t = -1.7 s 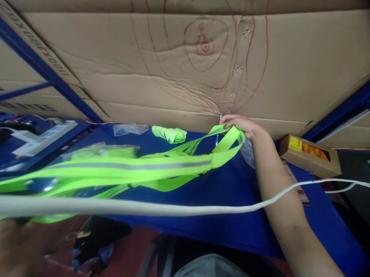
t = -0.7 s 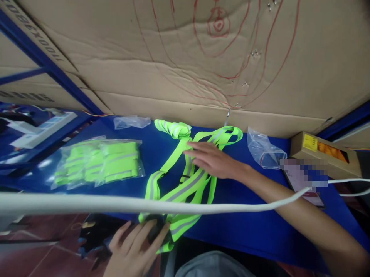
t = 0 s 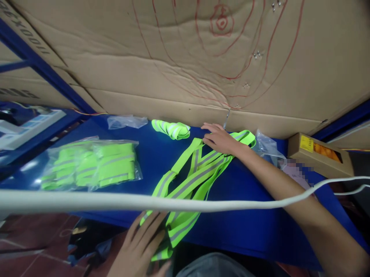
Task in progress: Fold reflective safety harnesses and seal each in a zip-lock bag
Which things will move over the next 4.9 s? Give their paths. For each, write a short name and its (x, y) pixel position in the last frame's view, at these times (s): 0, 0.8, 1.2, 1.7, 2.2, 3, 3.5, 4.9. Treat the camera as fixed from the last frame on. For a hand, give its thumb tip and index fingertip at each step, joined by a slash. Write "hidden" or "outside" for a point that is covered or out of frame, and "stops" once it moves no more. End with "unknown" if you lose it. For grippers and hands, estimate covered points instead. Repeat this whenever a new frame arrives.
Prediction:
neon green reflective safety harness: (192, 183) (194, 183) (194, 173) (196, 167) (192, 166) (195, 166) (199, 175) (225, 194)
right hand: (203, 140)/(201, 142) (221, 191)/(207, 166) (223, 165)/(214, 149) (240, 149)/(215, 134) (228, 131)/(224, 133) (244, 138)/(236, 132) (206, 210)/(194, 196) (269, 274)/(251, 261)

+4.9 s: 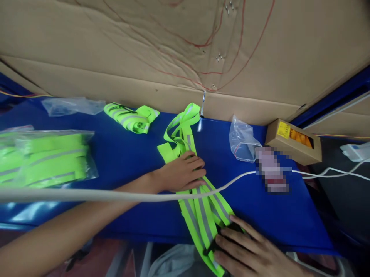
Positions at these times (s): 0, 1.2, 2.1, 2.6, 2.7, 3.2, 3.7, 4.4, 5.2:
neon green reflective safety harness: (195, 189) (196, 175) (200, 178) (210, 182) (212, 186) (213, 191) (207, 182) (209, 183) (205, 172)
left hand: (205, 184)/(201, 176) (208, 166)/(207, 165) (213, 175)/(212, 171) (213, 174)/(216, 168) (213, 176)/(218, 166) (216, 180)/(220, 167) (214, 180)/(219, 166) (215, 172)/(223, 159) (210, 165)/(220, 159)
right hand: (230, 268)/(215, 256) (202, 255)/(198, 221) (203, 209)/(200, 207) (208, 252)/(203, 221) (209, 257)/(207, 227) (212, 272)/(214, 242) (203, 210)/(204, 206) (204, 245)/(203, 211) (198, 200)/(199, 184)

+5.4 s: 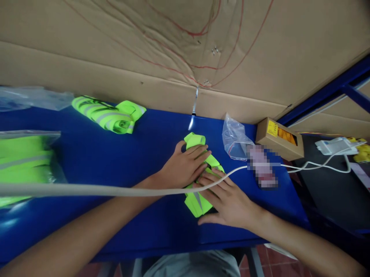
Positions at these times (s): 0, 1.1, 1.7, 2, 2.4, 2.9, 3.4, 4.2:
neon green reflective safety harness: (201, 175) (196, 179) (201, 178) (202, 181) (207, 180) (208, 192) (207, 193) (216, 185)
left hand: (205, 165)/(212, 154) (194, 156)/(203, 150) (196, 160)/(206, 147) (202, 177)/(207, 151) (211, 215)/(215, 165) (206, 197)/(220, 184) (213, 213)/(214, 156) (149, 171)/(151, 144)
right hand: (197, 227)/(195, 189) (182, 184)/(190, 175) (194, 206)/(188, 182) (200, 192)/(197, 184) (199, 187)/(204, 168) (205, 204)/(201, 171) (210, 192)/(199, 183) (219, 188)/(214, 178)

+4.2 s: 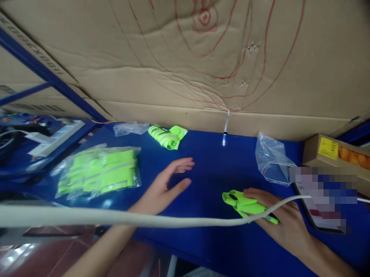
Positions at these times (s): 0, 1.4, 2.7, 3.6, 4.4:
neon green reflective safety harness: (247, 205) (256, 204) (257, 207) (250, 204) (248, 197)
clear plastic zip-lock bag: (131, 129) (221, 163) (220, 199) (225, 179) (227, 181)
left hand: (188, 180)/(190, 160) (222, 181)/(219, 172) (250, 221)/(259, 220) (232, 201)/(225, 186) (247, 206)/(246, 194)
right hand: (250, 210)/(245, 198) (248, 199)/(247, 190) (251, 205)/(251, 193) (249, 202)/(264, 200) (259, 194)/(258, 184)

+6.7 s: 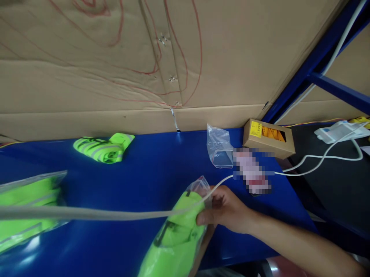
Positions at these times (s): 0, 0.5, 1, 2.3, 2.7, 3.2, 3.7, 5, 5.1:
neon green reflective safety harness: (175, 237) (180, 206) (183, 199) (176, 216) (177, 213) (183, 225) (187, 230) (173, 222) (174, 221)
clear plastic zip-lock bag: (175, 233) (180, 204) (182, 198) (176, 213) (177, 211) (188, 221) (192, 226) (174, 221) (175, 219)
right hand: (197, 226)/(189, 213) (198, 201)/(196, 177) (205, 194)/(199, 180) (204, 203)/(203, 197) (202, 185)/(205, 189) (193, 210)/(200, 209) (193, 211)/(198, 210) (204, 206)/(203, 211) (206, 200)/(204, 209)

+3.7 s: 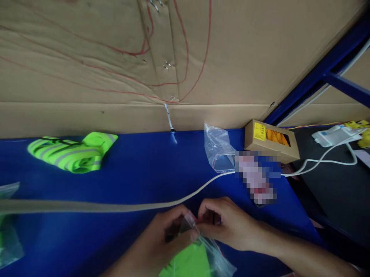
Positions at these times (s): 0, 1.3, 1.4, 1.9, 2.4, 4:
neon green reflective safety harness: (188, 260) (170, 251) (172, 250) (176, 243) (172, 249) (183, 262)
clear plastic zip-lock bag: (194, 254) (171, 249) (172, 247) (175, 240) (171, 245) (187, 257)
left hand: (199, 229)/(193, 233) (179, 205)/(178, 214) (178, 203)/(177, 212) (180, 199)/(178, 203) (181, 199)/(179, 206) (190, 218)/(193, 227)
right hand: (195, 233)/(200, 230) (208, 226)/(206, 230) (210, 218)/(207, 228) (205, 214)/(210, 217) (200, 222)/(199, 216) (194, 225)/(197, 231)

